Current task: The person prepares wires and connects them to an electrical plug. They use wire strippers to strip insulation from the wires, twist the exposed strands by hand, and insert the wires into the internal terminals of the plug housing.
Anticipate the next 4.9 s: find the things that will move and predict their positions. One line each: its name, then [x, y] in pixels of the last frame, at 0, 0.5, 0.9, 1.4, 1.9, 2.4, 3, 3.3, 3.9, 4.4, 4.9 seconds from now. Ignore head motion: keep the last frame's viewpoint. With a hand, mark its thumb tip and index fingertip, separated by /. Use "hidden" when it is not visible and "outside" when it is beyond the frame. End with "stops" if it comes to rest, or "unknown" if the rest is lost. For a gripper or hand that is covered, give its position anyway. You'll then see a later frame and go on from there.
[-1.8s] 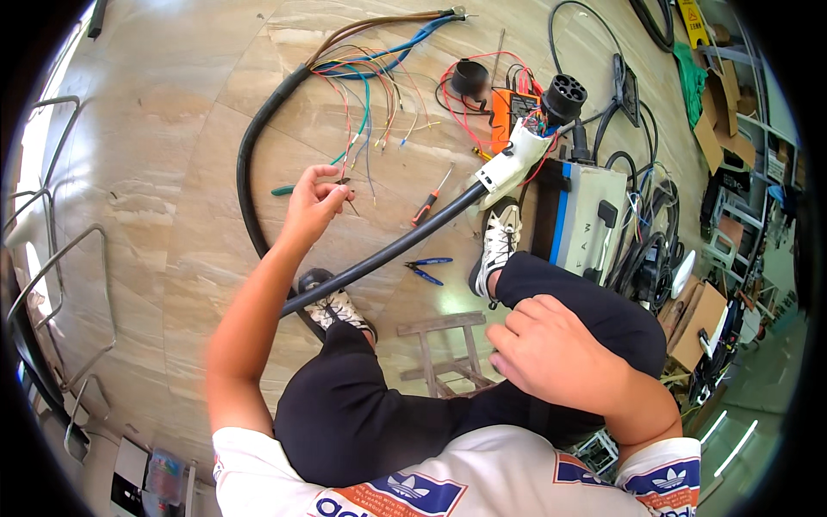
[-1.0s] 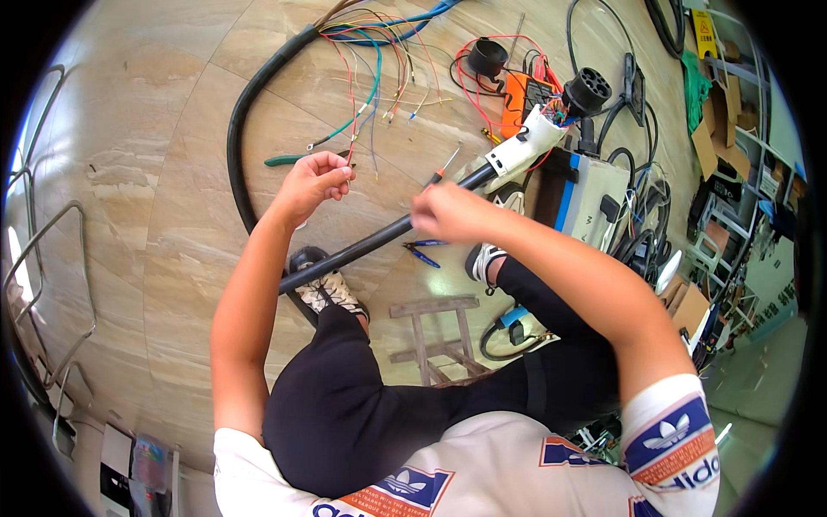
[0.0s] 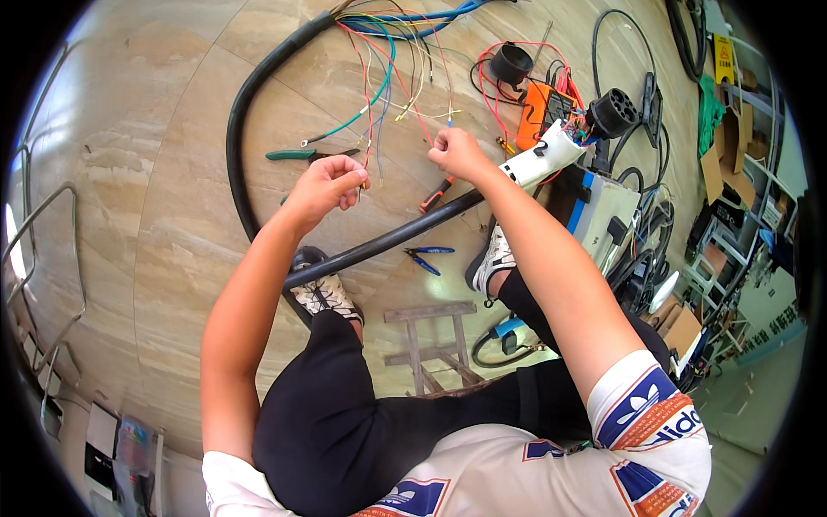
red wire with white ferrule: [404, 90] [379, 109] [369, 108] [384, 103] [379, 111] [371, 115] [367, 115] [366, 116] [400, 77] stops
left hand: [364, 173]/[362, 177] [381, 172]/[380, 169] [383, 174]/[382, 171] [381, 178]/[377, 174] [379, 179]/[377, 173] [377, 179]/[377, 173] [373, 180]/[368, 171] [369, 179]/[367, 169] [369, 177]/[367, 174] [391, 178]/[387, 175] [385, 187]/[383, 183]
right hand: [432, 153]/[433, 149] [402, 177]/[396, 179] [395, 182]/[390, 184] [412, 172]/[408, 184] [407, 184]/[399, 180] [396, 191]/[384, 172] [389, 193]/[376, 180] [388, 194]/[373, 181] [403, 183]/[398, 181] [384, 147]/[382, 153] [385, 172]/[385, 175]

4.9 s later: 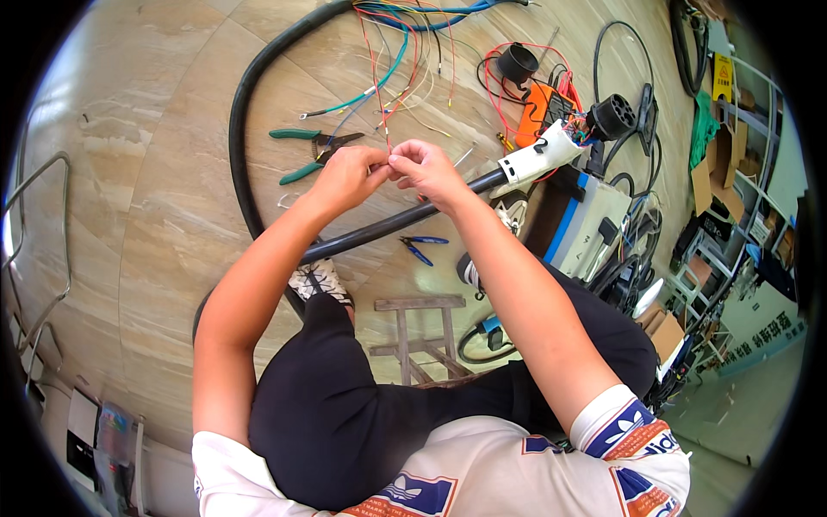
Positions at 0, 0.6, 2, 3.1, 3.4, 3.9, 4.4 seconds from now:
red wire with yellow-banded tip: [377, 85] [379, 86] [387, 76] [378, 90] [371, 92] [371, 95] [388, 65]
left hand: [389, 171]/[387, 168] [360, 123]/[354, 115] [408, 129]/[404, 132] [388, 154]/[380, 139] [378, 156]/[371, 147] [362, 149]/[372, 136] [391, 109]/[396, 107]
right hand: [389, 157]/[389, 160] [392, 156]/[393, 160] [401, 151]/[403, 154] [403, 177]/[405, 179] [445, 212]/[450, 224] [423, 254]/[434, 239] [413, 256]/[420, 238]

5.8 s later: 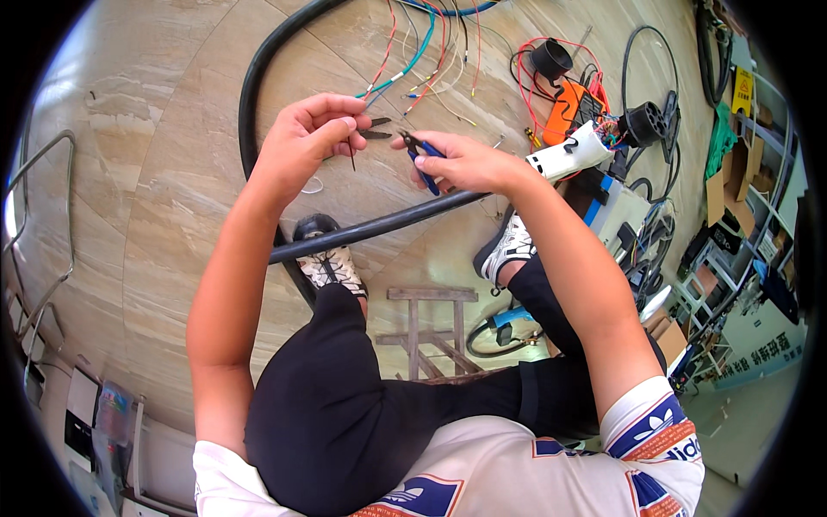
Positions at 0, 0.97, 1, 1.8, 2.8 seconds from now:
small blue-handled wire cutters: [421, 155] [406, 149] [405, 149] [407, 157] [411, 154]
left hand: [351, 124]/[363, 105] [370, 145]/[379, 113] stops
right hand: [415, 163]/[394, 148] [395, 160]/[397, 157] [395, 161]/[397, 158] [396, 164]/[386, 168] [395, 167]/[388, 171]

